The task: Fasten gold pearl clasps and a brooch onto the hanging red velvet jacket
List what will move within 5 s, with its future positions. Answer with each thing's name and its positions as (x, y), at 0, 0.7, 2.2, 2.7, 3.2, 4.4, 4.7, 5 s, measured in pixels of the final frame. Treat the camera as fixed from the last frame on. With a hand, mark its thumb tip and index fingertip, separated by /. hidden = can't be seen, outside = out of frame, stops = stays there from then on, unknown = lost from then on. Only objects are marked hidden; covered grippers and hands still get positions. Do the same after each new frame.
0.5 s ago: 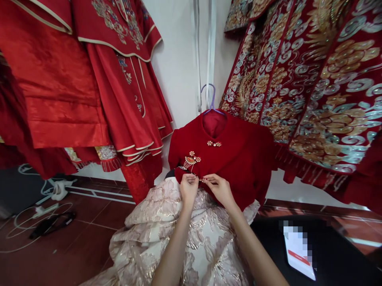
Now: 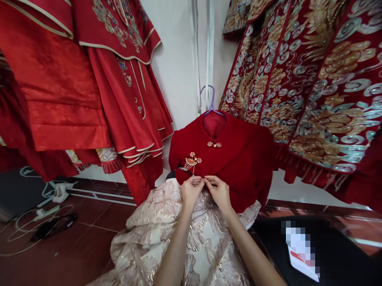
left hand: (202, 181)/(202, 178) (198, 184)/(198, 180) (203, 182)/(202, 179) (201, 182)/(203, 179) (191, 180)/(191, 175) (204, 183)/(202, 181) stops
right hand: (207, 180)/(205, 178) (206, 180)/(205, 179) (209, 180)/(204, 178) (207, 179)/(203, 178) (219, 172)/(216, 170) (207, 181)/(206, 180) stops

